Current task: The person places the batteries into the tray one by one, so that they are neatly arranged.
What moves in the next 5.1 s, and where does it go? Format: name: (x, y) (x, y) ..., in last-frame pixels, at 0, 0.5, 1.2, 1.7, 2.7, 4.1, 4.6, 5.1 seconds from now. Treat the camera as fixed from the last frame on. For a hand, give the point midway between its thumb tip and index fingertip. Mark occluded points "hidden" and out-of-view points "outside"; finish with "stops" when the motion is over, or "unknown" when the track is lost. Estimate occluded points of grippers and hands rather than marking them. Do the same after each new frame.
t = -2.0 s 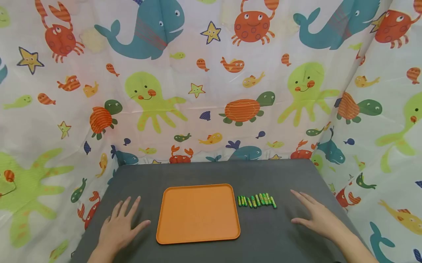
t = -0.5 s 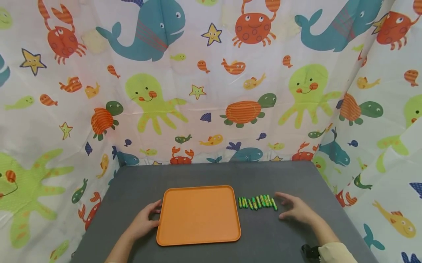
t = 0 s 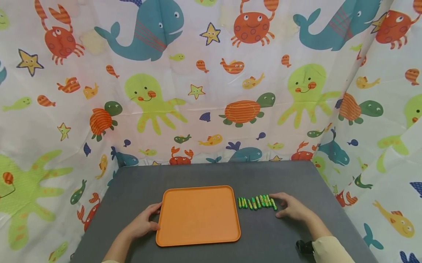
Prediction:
green and yellow battery: (274, 205) (274, 204) (277, 205) (280, 202) (269, 191) (241, 185) (227, 187) (221, 186)
right hand: (273, 204) (271, 203) (275, 205) (278, 201) (267, 190) (240, 186) (226, 188) (220, 186)

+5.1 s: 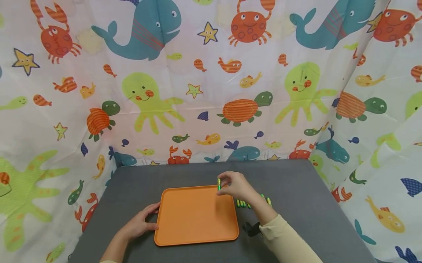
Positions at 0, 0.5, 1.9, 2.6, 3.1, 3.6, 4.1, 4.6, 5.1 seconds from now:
green and yellow battery: (219, 185) (211, 184) (191, 198) (186, 206) stops
right hand: (218, 185) (210, 185) (191, 197) (187, 205) (186, 204) (188, 197) (191, 190) (207, 186) (226, 184)

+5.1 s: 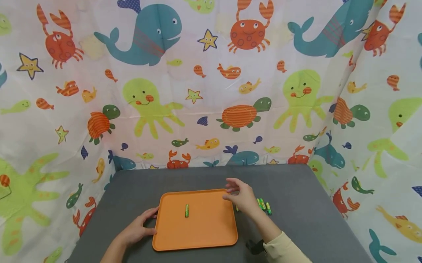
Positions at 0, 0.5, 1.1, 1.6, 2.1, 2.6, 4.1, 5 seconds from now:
green and yellow battery: (269, 208) (269, 208) (269, 208) (269, 208) (268, 208) (271, 205) (244, 192) (223, 201)
right hand: (226, 187) (240, 190) (259, 194) (268, 202) (266, 207) (269, 204) (244, 191) (223, 200)

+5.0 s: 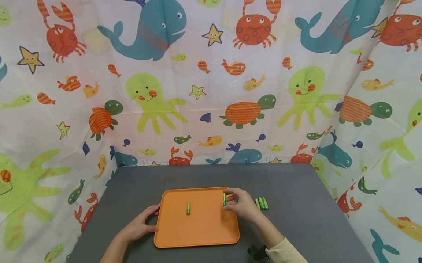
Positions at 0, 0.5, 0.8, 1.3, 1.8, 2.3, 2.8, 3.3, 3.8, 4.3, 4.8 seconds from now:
green and yellow battery: (224, 199) (215, 197) (210, 198) (202, 201) (196, 203) (194, 207) stops
right hand: (224, 198) (214, 196) (209, 197) (203, 199) (197, 202) (194, 206) (194, 205) (202, 198) (213, 192) (225, 192) (238, 193)

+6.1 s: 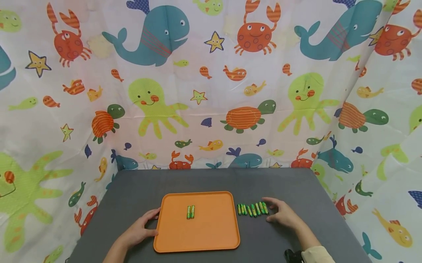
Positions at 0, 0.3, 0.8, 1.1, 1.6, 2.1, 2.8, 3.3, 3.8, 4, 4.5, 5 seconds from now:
green and yellow battery: (266, 208) (266, 209) (267, 209) (269, 205) (269, 199) (253, 198) (233, 194) (220, 194) (208, 200) (204, 201) (200, 207) (195, 212)
right hand: (265, 208) (266, 208) (266, 209) (269, 206) (268, 197) (253, 196) (232, 192) (220, 192) (209, 199) (205, 201) (200, 206) (196, 209)

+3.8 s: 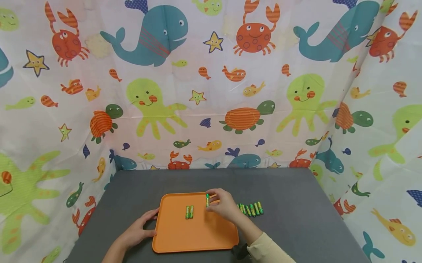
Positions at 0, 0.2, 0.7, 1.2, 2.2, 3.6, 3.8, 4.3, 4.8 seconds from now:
green and yellow battery: (207, 200) (203, 202) (199, 208) (194, 212) stops
right hand: (208, 199) (203, 201) (199, 206) (195, 210) (208, 200) (257, 203) (259, 206) (260, 208) (261, 209)

